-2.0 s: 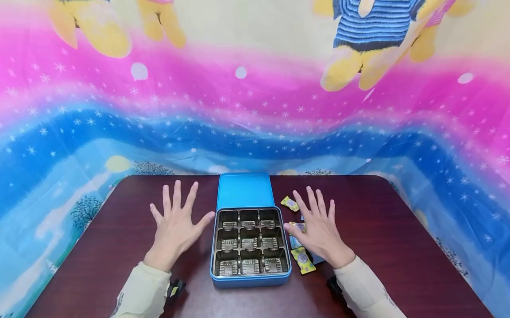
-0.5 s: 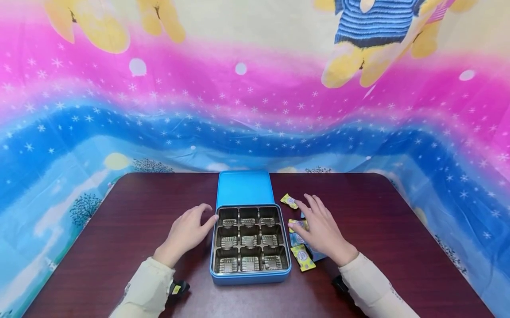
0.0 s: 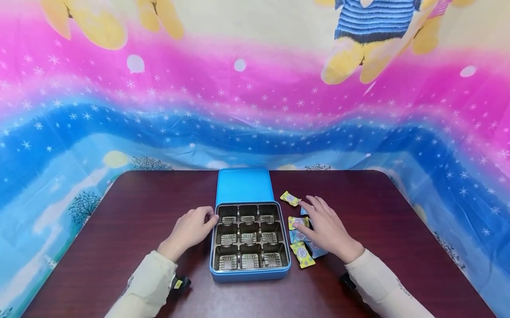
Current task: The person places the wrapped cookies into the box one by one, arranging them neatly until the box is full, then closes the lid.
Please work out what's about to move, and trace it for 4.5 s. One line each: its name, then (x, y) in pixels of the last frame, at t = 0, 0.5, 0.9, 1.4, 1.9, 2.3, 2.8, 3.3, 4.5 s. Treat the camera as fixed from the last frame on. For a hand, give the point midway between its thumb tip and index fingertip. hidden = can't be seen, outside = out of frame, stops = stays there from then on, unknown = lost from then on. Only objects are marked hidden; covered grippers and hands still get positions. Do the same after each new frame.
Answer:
right hand: (301, 215) (305, 217) (311, 220) (322, 220) (327, 219) (329, 220) (328, 221) (328, 224) (330, 227)

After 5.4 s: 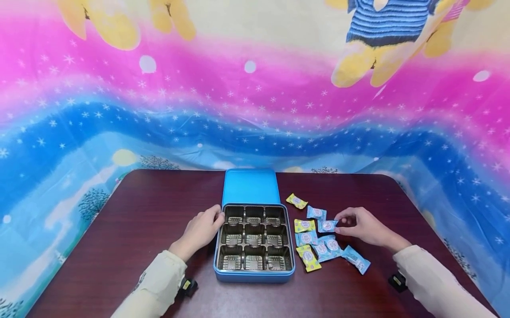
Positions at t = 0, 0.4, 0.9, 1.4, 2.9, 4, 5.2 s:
blue wrapped cookie: (328, 226) (324, 226) (318, 227) (312, 229) (290, 251) (280, 259) (278, 262)
right hand: (338, 227) (336, 226) (330, 226) (323, 229) (301, 249) (289, 258) (284, 259)

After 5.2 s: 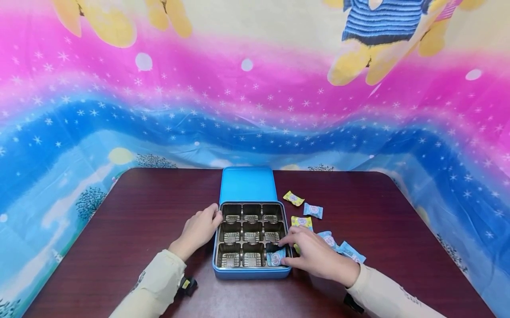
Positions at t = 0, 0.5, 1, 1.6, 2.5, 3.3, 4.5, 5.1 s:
right hand: (281, 255) (282, 253) (288, 246) (297, 239) (305, 236) (313, 232) (333, 237) (340, 243)

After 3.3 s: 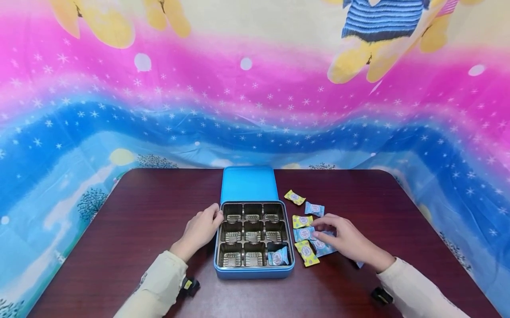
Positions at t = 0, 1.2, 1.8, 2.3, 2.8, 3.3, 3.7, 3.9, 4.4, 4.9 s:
blue wrapped cookie: (353, 253) (353, 253) (353, 253) (353, 253) (353, 252) (352, 253) (352, 250) (353, 247) (355, 243) (359, 241)
right hand: (315, 231) (335, 236) (342, 242) (348, 249) (353, 253) (357, 260) (359, 257) (358, 254) (361, 248) (366, 244)

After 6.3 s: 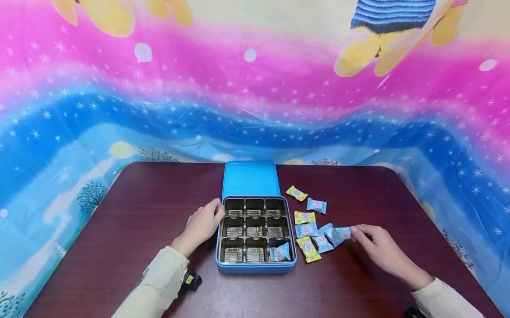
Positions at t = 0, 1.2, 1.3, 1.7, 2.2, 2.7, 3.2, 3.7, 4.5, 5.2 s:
blue wrapped cookie: (339, 234) (334, 226) (332, 224) (325, 221) (319, 224) (309, 225) (301, 228) (293, 232) (275, 242) (265, 247)
right hand: (354, 236) (348, 230) (347, 229) (336, 226) (329, 220) (320, 222) (310, 224) (303, 230) (285, 241) (271, 248)

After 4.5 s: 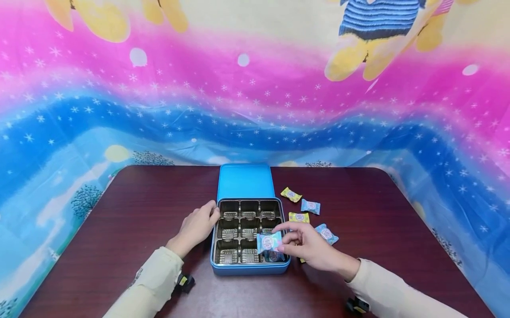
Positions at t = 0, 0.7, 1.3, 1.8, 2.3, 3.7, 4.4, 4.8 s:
blue wrapped cookie: (269, 242) (259, 248) (251, 252) stops
right hand: (279, 241) (266, 248) (255, 251) (253, 252) (253, 252) (276, 235) (291, 226) (300, 225)

